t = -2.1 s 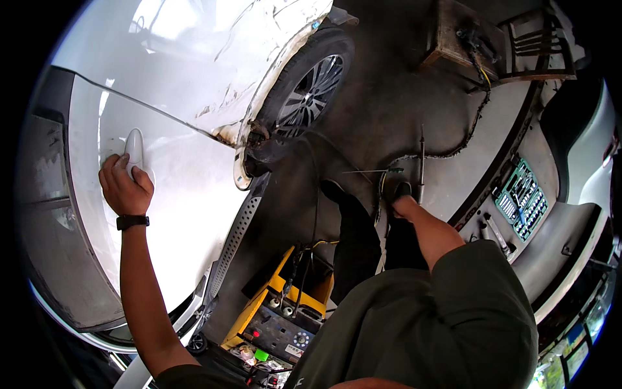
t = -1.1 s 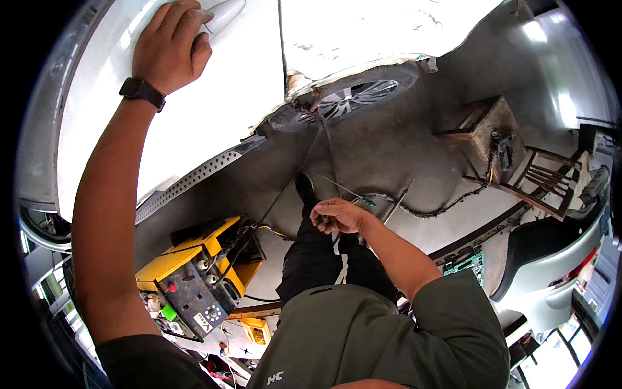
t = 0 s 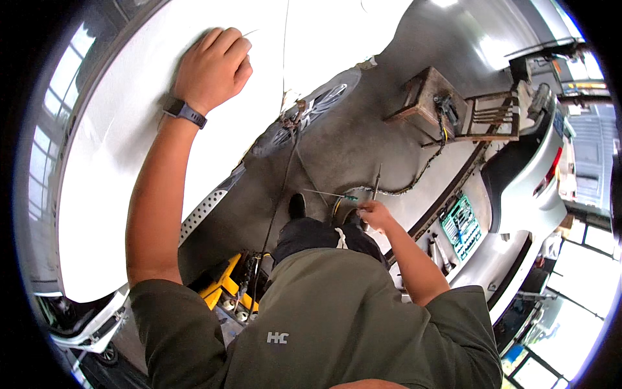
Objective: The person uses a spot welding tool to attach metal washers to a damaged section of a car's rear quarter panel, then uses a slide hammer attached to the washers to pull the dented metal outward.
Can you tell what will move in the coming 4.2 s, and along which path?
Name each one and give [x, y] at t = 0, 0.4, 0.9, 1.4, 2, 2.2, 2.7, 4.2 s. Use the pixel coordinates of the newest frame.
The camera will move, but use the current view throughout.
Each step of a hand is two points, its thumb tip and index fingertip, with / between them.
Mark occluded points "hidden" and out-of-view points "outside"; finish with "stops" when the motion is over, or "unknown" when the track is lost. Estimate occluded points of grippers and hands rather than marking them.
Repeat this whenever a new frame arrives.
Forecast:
handful of metal washers: [361, 213] [341, 203] [314, 202] [239, 220] [306, 175] [332, 160] [393, 124] [432, 94]
left hand: [241, 55]/[244, 44] [326, 183]/[339, 189] [319, 188]/[327, 194] [244, 209]/[249, 212] [309, 156]/[311, 161] [353, 139]/[354, 145] [389, 119]/[392, 124] [431, 91]/[434, 94]
right hand: [360, 214]/[359, 209] [343, 212]/[342, 194] [354, 217]/[357, 200] [386, 277]/[383, 279] [428, 151]/[425, 151] [434, 123]/[433, 123] [431, 104]/[430, 102] [444, 98]/[443, 94]

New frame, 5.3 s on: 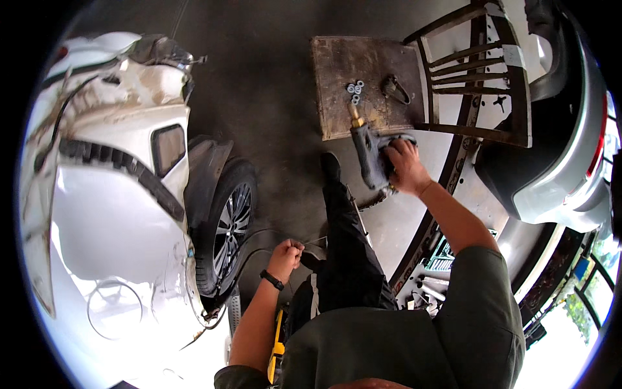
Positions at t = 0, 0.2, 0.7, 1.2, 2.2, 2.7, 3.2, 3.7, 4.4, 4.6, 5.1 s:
black spot welding gun with brass tip: [370, 156] [339, 222] [274, 370] [275, 361] [272, 349] [274, 351] [275, 349] [272, 346] [251, 326] [249, 325] [243, 324]
handful of metal washers: hidden hidden hidden hidden [237, 353] [240, 347] [239, 343] [242, 341] hidden hidden hidden
small metal washer: hidden hidden hidden hidden hidden [237, 344] [234, 339] [236, 337] [220, 330] [216, 327] [204, 321]
left hand: [297, 251]/[300, 250] [293, 267]/[300, 266] [239, 363]/[251, 350] [243, 359]/[253, 349] [231, 350]/[229, 347] [233, 343]/[234, 342] [231, 339]/[233, 338] [233, 337]/[235, 336] [211, 323]/[214, 315] [208, 326]/[210, 317] [208, 328]/[207, 317]
right hand: [395, 174]/[385, 147] [370, 231]/[350, 209] [304, 359]/[276, 358] [287, 351]/[273, 349] [291, 359]/[279, 348] [293, 359]/[281, 349] [295, 359]/[283, 349] [292, 356]/[280, 347] [265, 329]/[255, 323] [262, 328]/[251, 322] [258, 328]/[244, 321]

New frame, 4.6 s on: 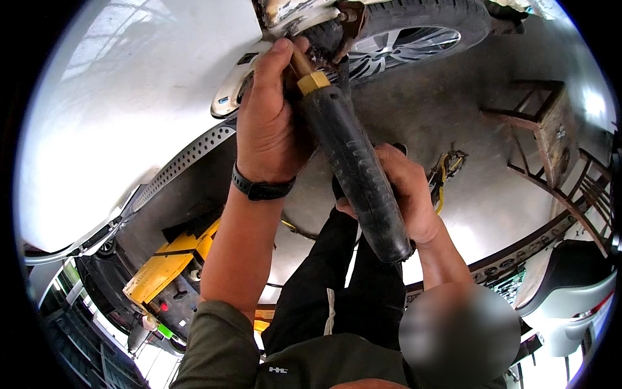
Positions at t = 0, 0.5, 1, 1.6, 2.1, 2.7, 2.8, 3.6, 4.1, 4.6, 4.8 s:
black spot welding gun with brass tip: [354, 167] [350, 151] [347, 152] [350, 151] [353, 154] [353, 153] [351, 153] [357, 154] [355, 158] [372, 168] [392, 195]
handful of metal washers: hidden hidden hidden hidden hidden hidden hidden hidden hidden [303, 189] [296, 160]
small metal washer: [288, 68] [281, 30] [278, 33] [283, 32] [284, 33] [281, 32] [281, 32] [283, 31] [281, 24] [285, 31] [285, 31]
small metal washer: hidden hidden hidden hidden hidden hidden hidden hidden hidden [306, 172] [300, 137]
left hand: [270, 48]/[304, 44] [262, 49]/[304, 33] [262, 52]/[303, 36] [267, 50]/[302, 37] [271, 45]/[308, 35] [271, 46]/[305, 34] [268, 48]/[305, 34] [287, 125]/[306, 132] [313, 166]/[330, 174] [304, 178]/[316, 156] [293, 140]/[311, 117]
right hand: [352, 203]/[355, 165] [348, 193]/[351, 149] [353, 194]/[348, 150] [358, 191]/[354, 155] [357, 189]/[354, 154] [359, 185]/[354, 146] [358, 184]/[353, 147] [360, 188]/[359, 146] [358, 195]/[360, 154] [368, 196]/[373, 165] [390, 224]/[386, 193]

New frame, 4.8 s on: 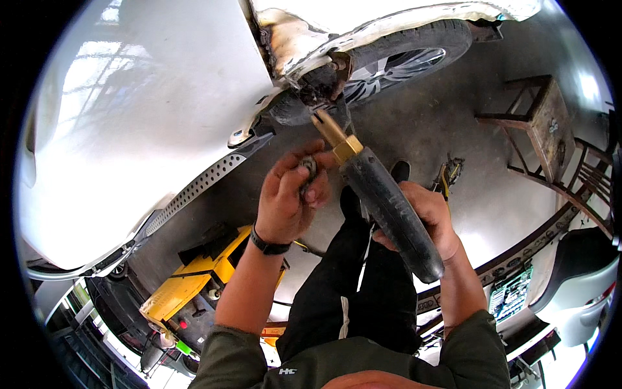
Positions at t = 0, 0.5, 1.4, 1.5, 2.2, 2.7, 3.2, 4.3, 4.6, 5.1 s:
black spot welding gun with brass tip: [389, 208] [399, 210] [389, 196] [385, 190] [378, 170] [376, 171] [371, 171] [387, 213] [406, 233] [412, 226]
handful of metal washers: [306, 185] [310, 143] hidden hidden hidden hidden hidden [311, 175] [327, 157] [340, 139]
small metal washer: [308, 165] [314, 117] hidden hidden [302, 73] [300, 72] [296, 74] stops
small metal washer: hidden hidden hidden hidden hidden hidden hidden hidden [330, 137] [335, 120]
left hand: [303, 168]/[316, 148] [297, 115]/[319, 107] [312, 92]/[337, 96] [308, 90]/[335, 93] [296, 84]/[322, 67] [293, 84]/[322, 68] [288, 85]/[321, 69] [304, 149]/[321, 135] [316, 126]/[330, 122] [321, 112]/[341, 117]
right hand: [389, 233]/[383, 207] [386, 252]/[387, 225] [393, 220]/[386, 188] [393, 214]/[386, 182] [388, 200]/[378, 158] [387, 196]/[377, 157] [384, 199]/[377, 166] [405, 232]/[393, 194] [415, 252]/[409, 221] [414, 250]/[407, 224]

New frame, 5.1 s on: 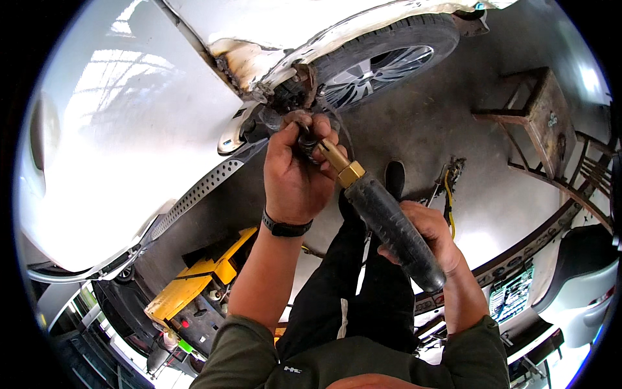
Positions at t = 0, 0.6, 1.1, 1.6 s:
black spot welding gun with brass tip: [391, 228] [395, 220] [371, 199] [365, 181]
left hand: [289, 122]/[307, 125] [293, 130]/[311, 129] [291, 98]/[312, 101] [278, 94]/[298, 87]
right hand: [393, 252]/[385, 226] [382, 259]/[383, 238] [378, 222]/[371, 189] [376, 208]/[368, 169]

